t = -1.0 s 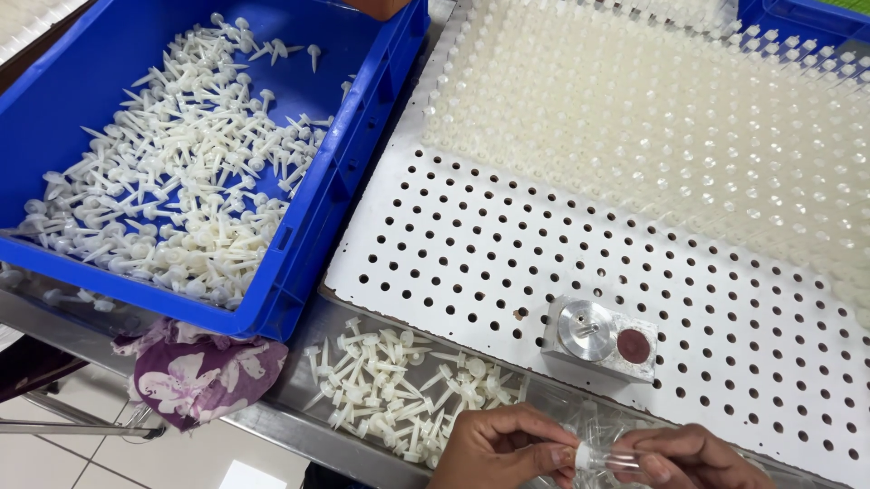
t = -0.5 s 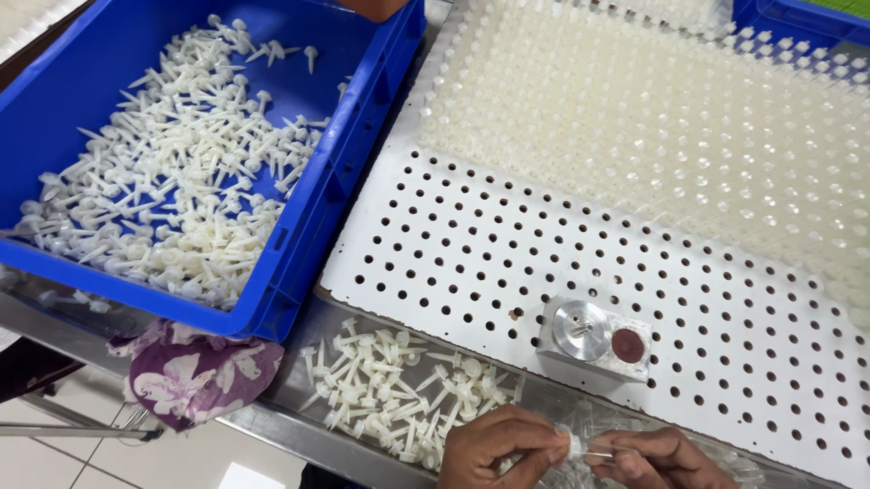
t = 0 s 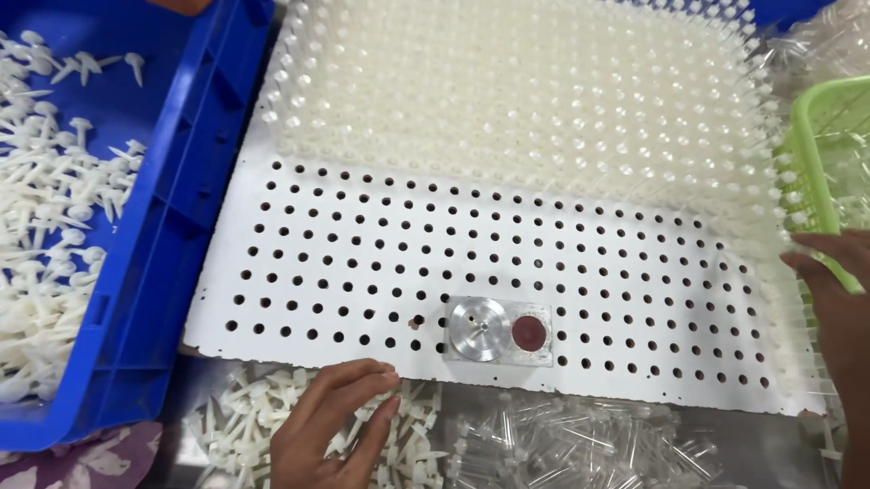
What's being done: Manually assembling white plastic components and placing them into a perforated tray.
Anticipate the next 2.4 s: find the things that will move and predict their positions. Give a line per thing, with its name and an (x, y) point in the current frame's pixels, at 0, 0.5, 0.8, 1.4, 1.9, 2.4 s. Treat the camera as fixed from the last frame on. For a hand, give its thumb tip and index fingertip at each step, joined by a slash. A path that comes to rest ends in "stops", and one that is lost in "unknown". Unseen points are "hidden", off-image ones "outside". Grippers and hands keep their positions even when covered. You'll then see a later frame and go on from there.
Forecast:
clear plastic tube: hidden hidden hidden (570, 325) (567, 319) (524, 414)
left hand: (392, 408)/(394, 381) (261, 401)/(242, 371) (335, 425)/(332, 405) (338, 437)/(349, 417) (354, 426)/(360, 411) (450, 432)/(459, 422)
right hand: (790, 256)/(800, 247) (614, 410)/(616, 381) (596, 380)/(599, 362) (588, 342)/(587, 311) (578, 335)/(578, 304) (563, 405)/(559, 385)

